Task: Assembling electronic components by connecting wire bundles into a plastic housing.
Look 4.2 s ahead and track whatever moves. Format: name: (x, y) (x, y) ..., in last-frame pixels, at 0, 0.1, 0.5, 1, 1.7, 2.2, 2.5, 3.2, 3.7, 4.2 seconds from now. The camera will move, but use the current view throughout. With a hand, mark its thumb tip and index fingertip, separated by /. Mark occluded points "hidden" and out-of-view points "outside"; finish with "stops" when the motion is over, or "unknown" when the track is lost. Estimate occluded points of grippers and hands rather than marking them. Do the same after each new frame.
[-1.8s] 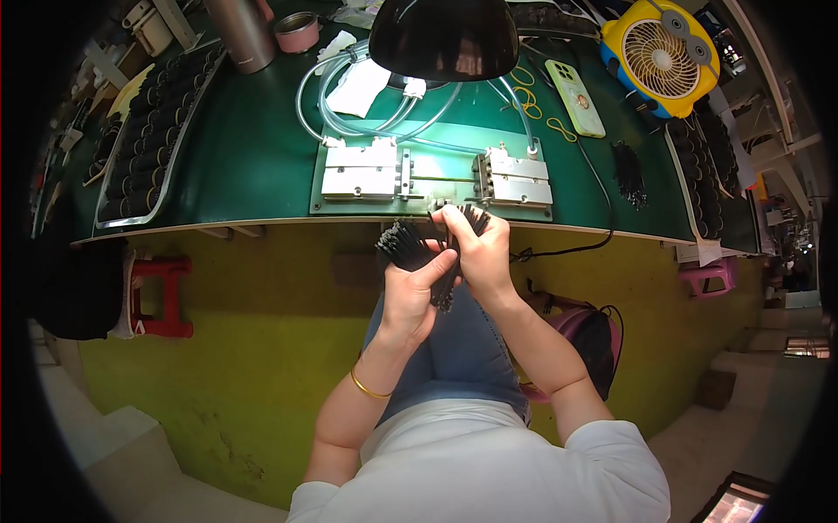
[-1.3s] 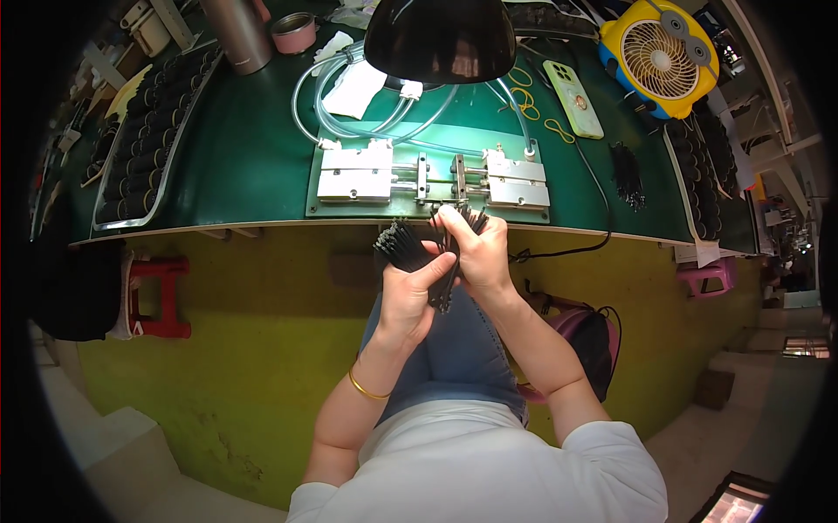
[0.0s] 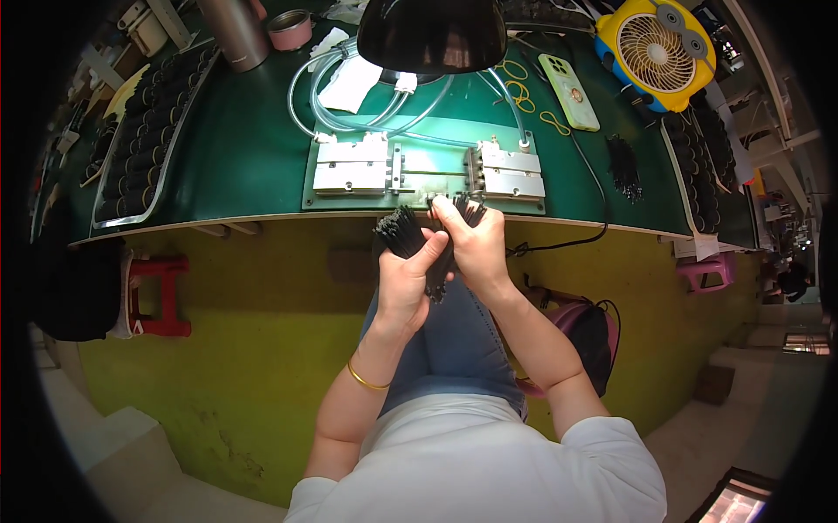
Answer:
bundle of black wires: (423, 243) (422, 242) (423, 245) (424, 246) (447, 252) (424, 252) (422, 249) (432, 260) (423, 247) (421, 244)
left hand: (443, 235)/(441, 238) (441, 235)/(440, 239) (439, 240)/(437, 240) (440, 242)/(437, 240) (457, 251)/(459, 241) (445, 253)/(447, 238) (441, 256)/(442, 237) (450, 264)/(448, 246) (437, 252)/(437, 236) (437, 250)/(439, 233)
right hand: (438, 203)/(432, 217) (437, 205)/(431, 217) (438, 207)/(430, 216) (438, 204)/(430, 216) (459, 215)/(451, 220) (449, 210)/(446, 221) (444, 213)/(437, 222) (449, 222)/(448, 235) (440, 209)/(431, 219) (439, 204)/(429, 219)

